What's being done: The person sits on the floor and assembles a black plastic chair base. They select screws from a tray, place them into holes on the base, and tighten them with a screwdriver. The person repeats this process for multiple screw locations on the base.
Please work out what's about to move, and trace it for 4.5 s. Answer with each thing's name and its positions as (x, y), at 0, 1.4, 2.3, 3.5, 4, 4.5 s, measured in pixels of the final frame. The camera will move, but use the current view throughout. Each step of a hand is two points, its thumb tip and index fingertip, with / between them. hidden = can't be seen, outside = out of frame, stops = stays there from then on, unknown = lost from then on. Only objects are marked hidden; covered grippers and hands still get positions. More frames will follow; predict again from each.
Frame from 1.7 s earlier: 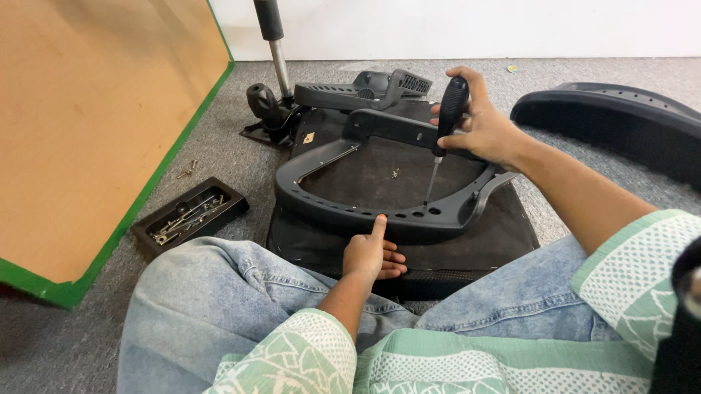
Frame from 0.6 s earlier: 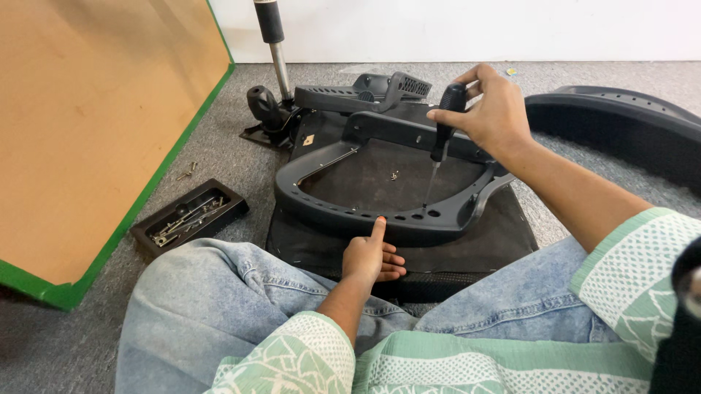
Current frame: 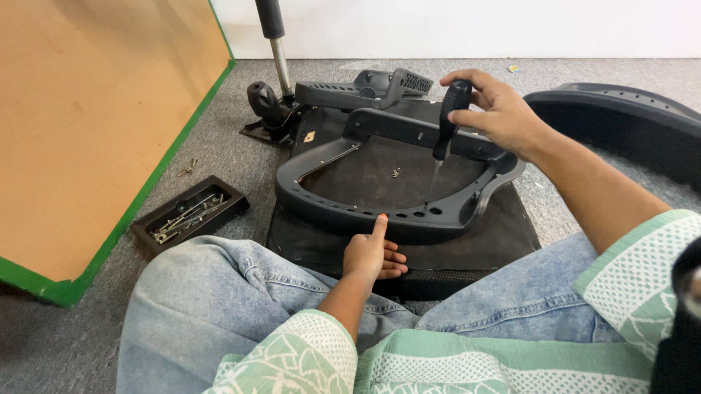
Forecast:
black-handled screwdriver: (447, 131) (445, 132) (447, 131) (354, 200) (373, 194) (375, 195)
left hand: (380, 214)/(395, 249) (380, 214)/(395, 249) (380, 214)/(394, 249) (362, 180)/(369, 184) (381, 183)/(379, 180) (383, 188)/(375, 180)
right hand: (449, 119)/(442, 87) (446, 128)/(448, 76) (433, 125)/(464, 81) (393, 211)/(372, 160) (408, 184)/(406, 173) (400, 181)/(404, 175)

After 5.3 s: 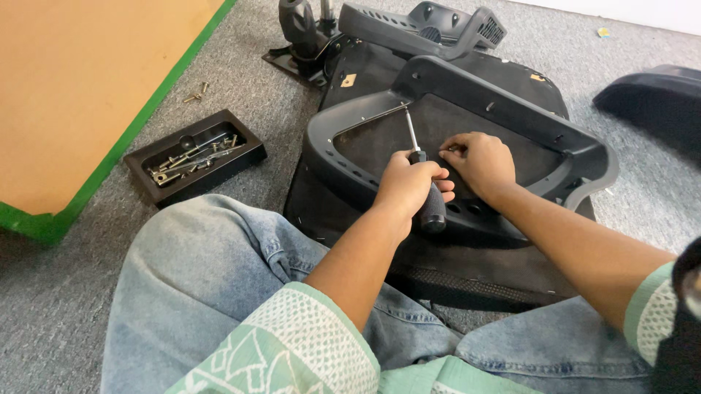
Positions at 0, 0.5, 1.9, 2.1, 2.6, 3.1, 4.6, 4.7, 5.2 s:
black-handled screwdriver: (422, 173) (421, 172) (405, 197) (405, 197) (406, 198) (390, 190) (388, 187) (392, 197) (424, 210)
black plastic loop armrest frame: (451, 217) (451, 217) (448, 225) (446, 225) (447, 224) (438, 214) (427, 187) (431, 191) (427, 185)
left hand: (438, 169)/(426, 155) (435, 168)/(424, 157) (433, 205)/(413, 217) (432, 206)/(413, 218) (430, 207)/(410, 218) (418, 193)/(401, 204) (415, 176)/(379, 158) (433, 184)/(386, 170) (463, 264)/(425, 187)
right hand: (444, 155)/(445, 150) (454, 157)/(455, 152) (567, 160)/(572, 158) (564, 163)/(570, 162) (564, 166)/(568, 164) (593, 191)/(598, 190) (570, 189)/(565, 191) (570, 181)/(563, 181) (561, 184)/(561, 186)

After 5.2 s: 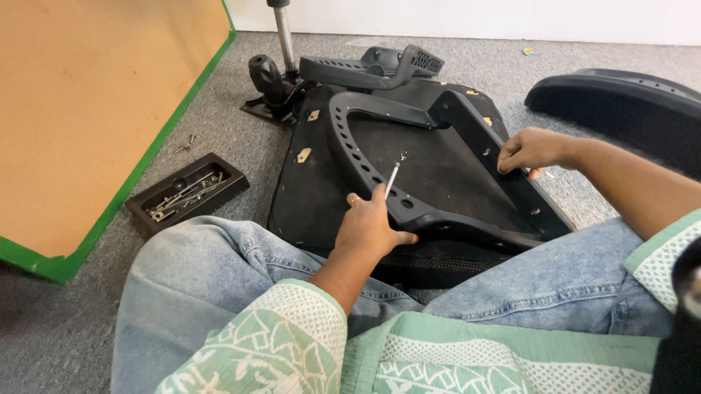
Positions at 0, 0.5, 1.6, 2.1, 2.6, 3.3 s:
black-handled screwdriver: (381, 204) (367, 195) (366, 200) (354, 195) (362, 193) (363, 196)
black plastic loop armrest frame: (366, 175) (364, 171) (353, 168) (346, 164) stops
left hand: (418, 243)/(380, 186) (387, 232)/(364, 174) (394, 224)/(374, 203) (381, 219)/(358, 202) (395, 216)/(367, 194) (396, 214)/(368, 197)
right hand: (501, 169)/(503, 171) (498, 174)/(498, 177) (485, 174)/(484, 174) (477, 165)/(475, 167) (450, 212)/(446, 217) (447, 215)/(446, 217)

